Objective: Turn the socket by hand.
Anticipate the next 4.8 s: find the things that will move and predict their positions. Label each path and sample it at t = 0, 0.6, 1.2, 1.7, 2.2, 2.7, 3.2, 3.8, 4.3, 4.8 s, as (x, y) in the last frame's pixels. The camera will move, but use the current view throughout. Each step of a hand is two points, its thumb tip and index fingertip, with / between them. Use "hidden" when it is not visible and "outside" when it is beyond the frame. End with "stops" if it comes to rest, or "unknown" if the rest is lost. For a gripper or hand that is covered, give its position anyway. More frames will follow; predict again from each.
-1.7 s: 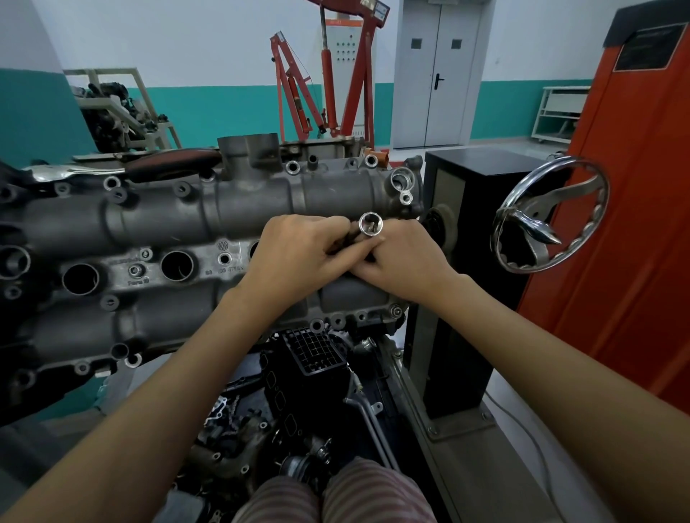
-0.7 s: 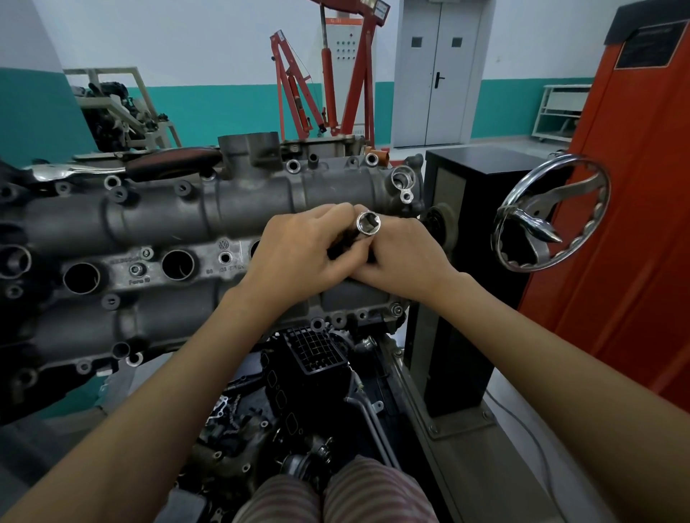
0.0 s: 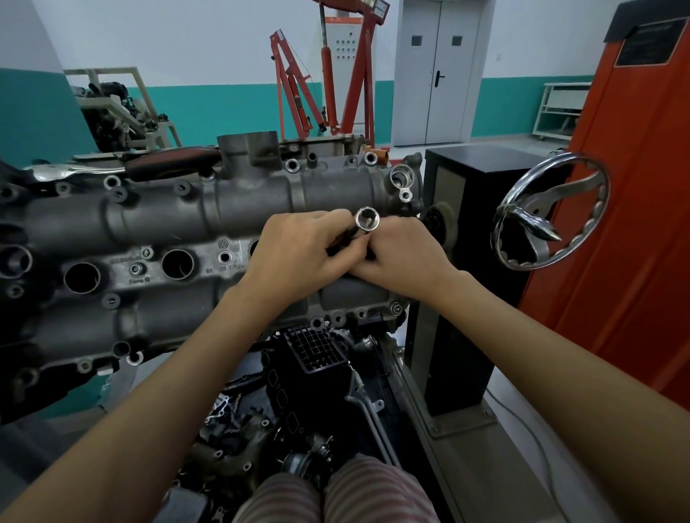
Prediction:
right hand: (338, 247)/(355, 248) (337, 248)/(355, 248) (340, 249)/(352, 244) (335, 247)/(352, 235) (336, 247)/(347, 233) (335, 244)/(352, 247) (341, 249)/(351, 237) (341, 247)/(350, 236) (341, 243)/(351, 250) (337, 247)/(353, 253)

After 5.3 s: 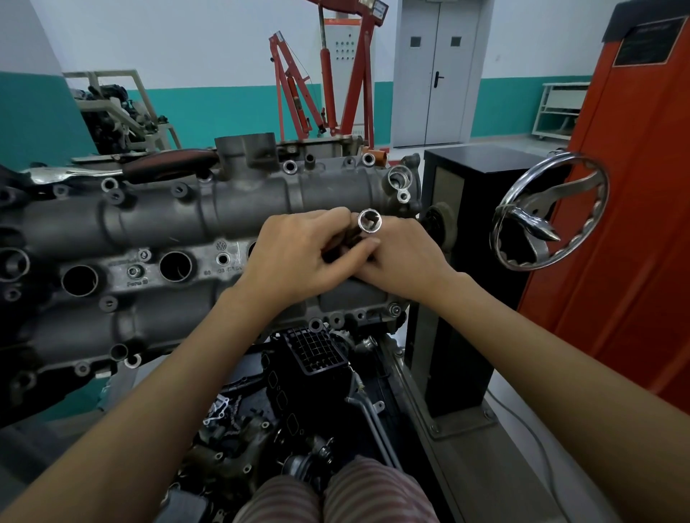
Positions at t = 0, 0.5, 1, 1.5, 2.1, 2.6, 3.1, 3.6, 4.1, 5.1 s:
left hand: (370, 231)/(342, 239) (364, 225)/(328, 249) (361, 230)/(334, 243) (371, 228)/(340, 240) (362, 225)/(337, 241) (362, 231)/(333, 242) (371, 230)/(334, 248) (359, 229)/(336, 242) (370, 230)/(332, 249) (373, 232)/(332, 244)
right hand: (338, 247)/(335, 233) (342, 242)/(363, 257) (341, 249)/(351, 247) (338, 242)/(340, 244) (333, 245)/(347, 245) (340, 248)/(346, 240) (336, 248)/(347, 248) (338, 247)/(351, 241) (332, 247)/(354, 239) (333, 242)/(353, 231)

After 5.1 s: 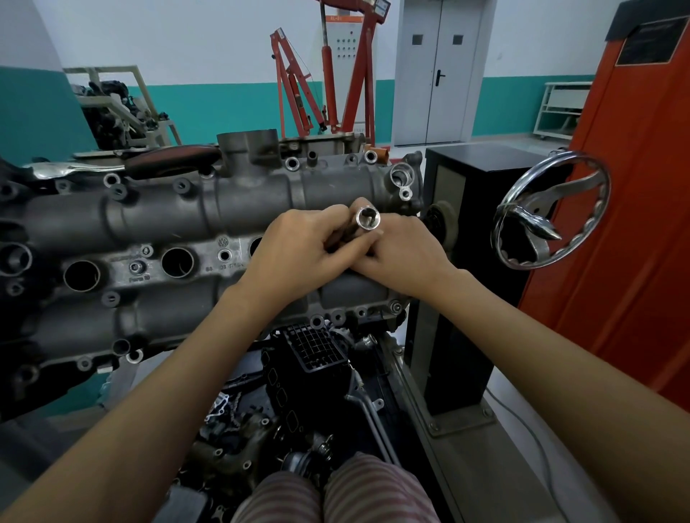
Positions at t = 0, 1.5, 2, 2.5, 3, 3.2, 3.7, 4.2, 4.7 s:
left hand: (375, 230)/(334, 241) (369, 224)/(334, 242) (372, 227)/(331, 242) (365, 227)/(344, 228) (366, 223)/(334, 242) (368, 223)/(333, 242) (363, 230)/(337, 238) (372, 227)/(333, 247) (366, 230)/(338, 235)
right hand: (334, 240)/(355, 229) (350, 243)/(359, 239) (352, 244)/(361, 236) (357, 245)/(360, 241) (337, 239)/(355, 237) (341, 235)/(350, 235) (345, 240)/(346, 236) (340, 241)/(350, 248) (341, 241)/(350, 244)

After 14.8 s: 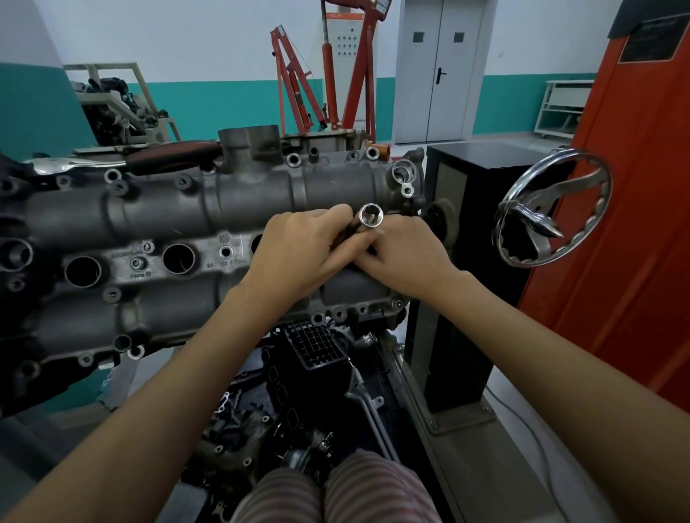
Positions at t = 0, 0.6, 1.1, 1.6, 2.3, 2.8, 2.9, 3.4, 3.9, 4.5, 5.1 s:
right hand: (344, 237)/(349, 239) (340, 244)/(352, 242) (343, 237)/(354, 241) (349, 240)/(358, 247) (341, 238)/(352, 243) (345, 242)/(354, 244) (343, 242)/(345, 236) (343, 241)/(349, 234) (340, 239)/(339, 226) (336, 240)/(350, 238) (338, 244)/(357, 237)

